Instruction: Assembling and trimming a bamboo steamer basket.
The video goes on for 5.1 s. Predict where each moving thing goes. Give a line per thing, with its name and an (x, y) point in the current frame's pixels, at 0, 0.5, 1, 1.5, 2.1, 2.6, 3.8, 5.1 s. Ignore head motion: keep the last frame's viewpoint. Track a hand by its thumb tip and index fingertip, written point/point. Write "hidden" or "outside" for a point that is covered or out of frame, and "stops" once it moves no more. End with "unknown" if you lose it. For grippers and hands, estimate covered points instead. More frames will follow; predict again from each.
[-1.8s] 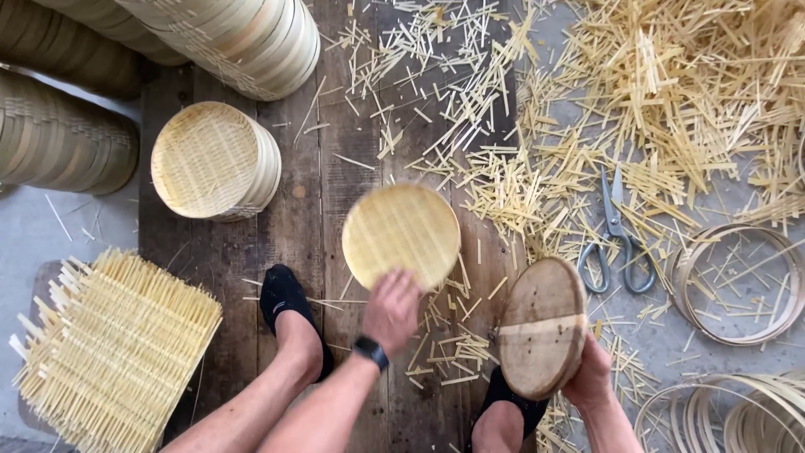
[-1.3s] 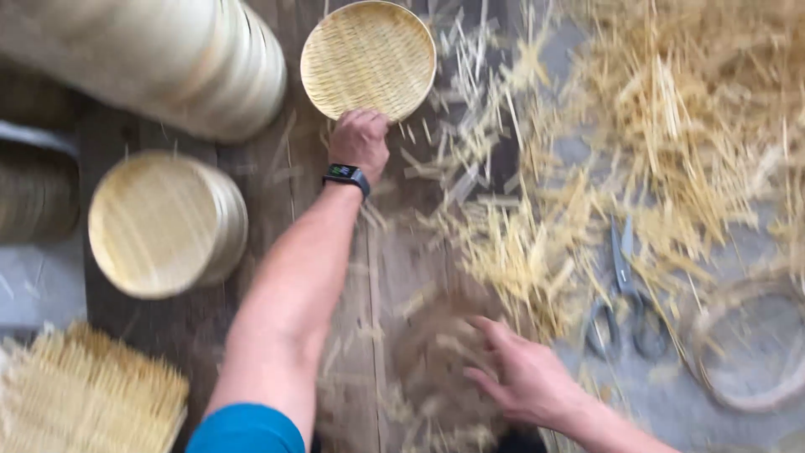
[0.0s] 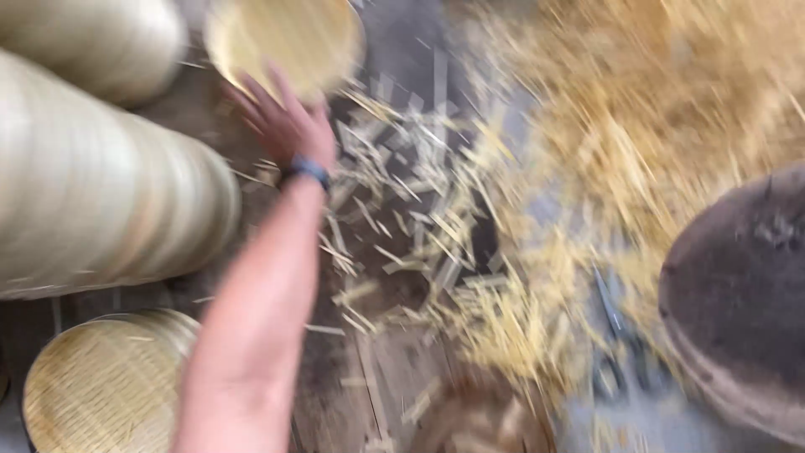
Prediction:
round woven bamboo tray: (284, 38) (244, 24) (244, 24) hidden hidden hidden hidden hidden
round wooden mold with handle: (475, 418) (475, 418) (475, 418) (434, 450) (419, 449) (407, 451) (387, 448) hidden
large dark round disc: hidden outside (666, 267) stops
thin bamboo hoop: (723, 373) (723, 373) (723, 373) (723, 373) (723, 373) (723, 373) (723, 373) (751, 371)
left hand: (321, 99)/(280, 66) (328, 389)/(322, 358) outside outside outside outside outside outside

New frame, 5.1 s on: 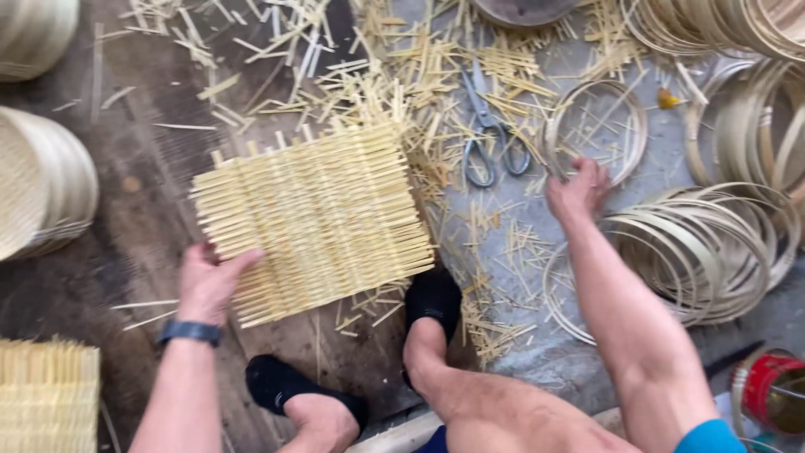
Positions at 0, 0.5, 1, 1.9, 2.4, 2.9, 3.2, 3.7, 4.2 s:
woven bamboo mat: (312, 224) (305, 232) (305, 232) (305, 232) (305, 232) (305, 232) (305, 232) (305, 232) (313, 204)
thin bamboo hoop: (596, 136) (590, 148) (508, 163) (260, 261) (283, 251) (297, 252) (298, 251) (295, 264) (276, 229)
left hand: (257, 254)/(233, 236) (155, 229)/(81, 215) (319, 175)/(377, 174) (204, 245)/(215, 236) (243, 249)/(236, 238) (261, 256)/(247, 244) (267, 254)/(255, 250) (263, 257)/(256, 248) (283, 168)/(287, 168)
right hand: (552, 176)/(571, 164) (589, 197)/(589, 199) (545, 214)/(522, 198) (364, 204)/(369, 193) (373, 210)/(376, 198) (374, 204)/(378, 193) (377, 206)/(384, 196) (368, 214)/(379, 193) (310, 296)/(282, 255)

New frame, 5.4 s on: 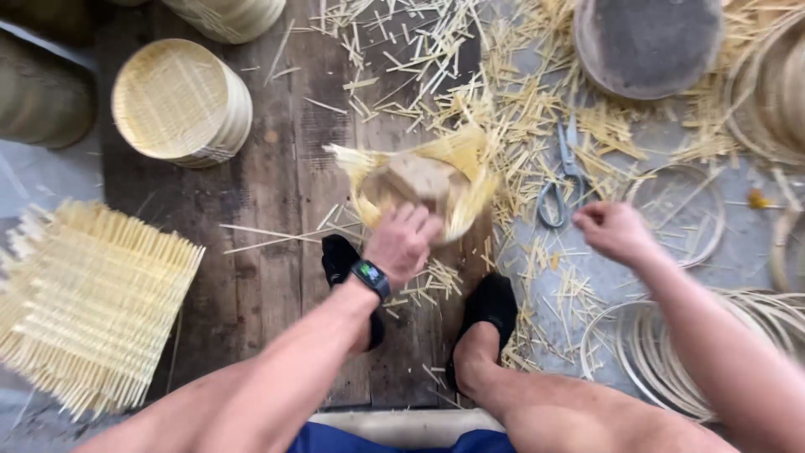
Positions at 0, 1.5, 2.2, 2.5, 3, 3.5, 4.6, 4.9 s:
round wooden mold with handle: (415, 186) (413, 202) (416, 210) (416, 213) (419, 212) (414, 213) (405, 221) (408, 217)
woven bamboo mat: (418, 189) (415, 204) (416, 214) (417, 217) (415, 216) (410, 217) (396, 216) (401, 213)
metal scissors: (566, 176) (523, 223) (490, 189) (481, 185) (491, 184) (496, 187) (483, 199) (490, 196)
left hand: (422, 227)/(432, 221) (423, 229)/(424, 176) (411, 233)/(431, 181) (399, 234)/(436, 189) (443, 238)/(435, 206) (431, 253)/(434, 225) (427, 233)/(395, 182) (420, 236)/(405, 181)
right hand: (574, 213)/(580, 209) (513, 249)/(546, 238) (516, 196)/(528, 191) (509, 197)/(523, 184) (510, 189)/(527, 187) (522, 193)/(531, 188) (487, 214)/(519, 195) (502, 207)/(526, 198)

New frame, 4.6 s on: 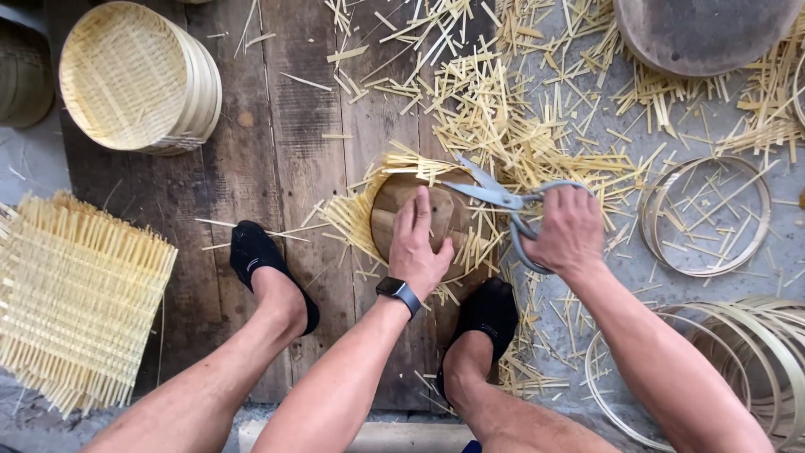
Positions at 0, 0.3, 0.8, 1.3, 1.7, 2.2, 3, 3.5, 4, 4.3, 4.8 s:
round wooden mold with handle: (425, 221) (429, 218) (431, 222) (430, 221) (428, 222) (431, 227) (428, 228) (421, 228) (445, 234) stops
woven bamboo mat: (415, 219) (421, 216) (427, 216) (430, 216) (430, 220) (430, 227) (428, 230) (421, 230) (444, 232) stops
metal scissors: (513, 203) (521, 199) (507, 190) (502, 185) (500, 185) (512, 187) (515, 191) (505, 194) (600, 175) stops
left hand: (448, 238)/(416, 182) (440, 241)/(428, 181) (428, 248)/(442, 189) (425, 251)/(457, 212) (453, 261)/(458, 233) (458, 262)/(452, 226) (435, 252)/(462, 207) (425, 255)/(466, 225) (412, 189)/(393, 168) (442, 171)/(433, 166) (450, 169)/(438, 173)
right hand: (516, 219)/(554, 201) (533, 212)/(561, 203) (511, 203)/(547, 191) (524, 200)/(550, 190) (542, 187)/(551, 191) (551, 192)/(564, 198) (552, 197)/(565, 208) (534, 206)/(546, 207) (523, 213)/(561, 181) (555, 152)/(568, 143) (492, 222)/(500, 220)

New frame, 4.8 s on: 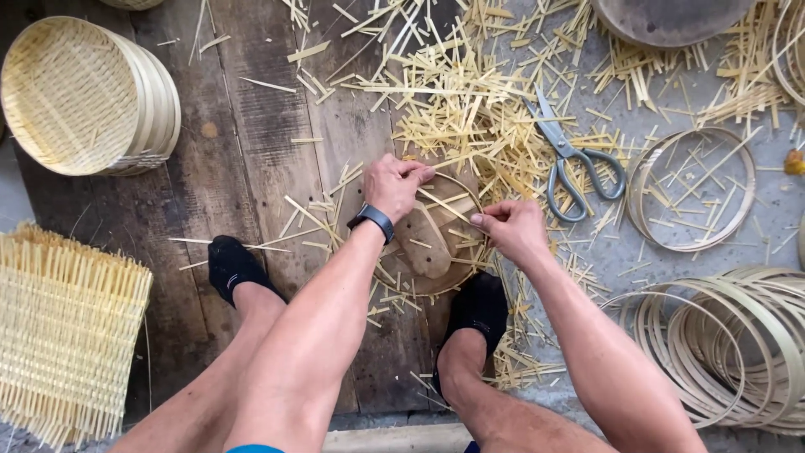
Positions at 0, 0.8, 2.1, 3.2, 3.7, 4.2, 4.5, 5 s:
round wooden mold with handle: (428, 234) (432, 220) (486, 244) (409, 232) (411, 227) hidden hidden hidden
woven bamboo mat: (428, 234) (433, 223) (376, 252) (108, 106) stops
woven bamboo mat: (63, 330) (63, 330) (63, 330) (50, 327) (131, 219) (392, 229) (399, 223) (407, 218)
thin bamboo hoop: hidden hidden (692, 218) (692, 218) (692, 218) (692, 218) (692, 218) (721, 206)
left hand: (429, 169)/(418, 172) (374, 230)/(379, 229) (326, 265)/(326, 270) (173, 314)/(95, 275) (165, 251)/(160, 251) (380, 272)/(354, 243) (335, 238)/(327, 225) (348, 232)/(321, 210)
right hand: (475, 219)/(484, 217) (493, 239)/(486, 236) (517, 255)/(495, 233) (455, 247)/(444, 243) (468, 231)/(471, 228) (462, 241)/(464, 224) (464, 239)/(467, 219) (652, 218)/(671, 212)

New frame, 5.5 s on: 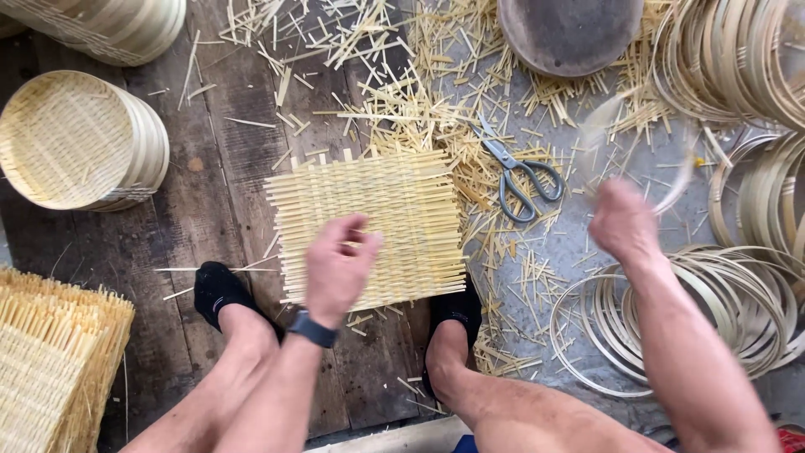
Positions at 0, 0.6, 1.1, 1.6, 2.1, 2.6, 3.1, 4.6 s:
woven bamboo mat: (367, 229) (367, 229) (367, 229) (367, 229) (367, 229) (367, 229) (367, 229) (363, 207)
thin bamboo hoop: (636, 154) (439, 189) (380, 241) (317, 234) (351, 247) (360, 248) (355, 250) (349, 221)
left hand: (373, 236)/(362, 219) (360, 219)/(390, 210) (315, 211)/(334, 225) (264, 219)/(284, 228) (307, 245)/(302, 239) (308, 245)/(302, 238) (311, 247)/(306, 241) (348, 173)/(350, 166)
right hand: (605, 200)/(604, 202) (509, 245)/(489, 237) (472, 159)/(484, 189) (445, 152)/(439, 166) (420, 212)/(421, 196) (420, 212)/(423, 204) (419, 210)/(424, 201) (344, 294)/(332, 246)

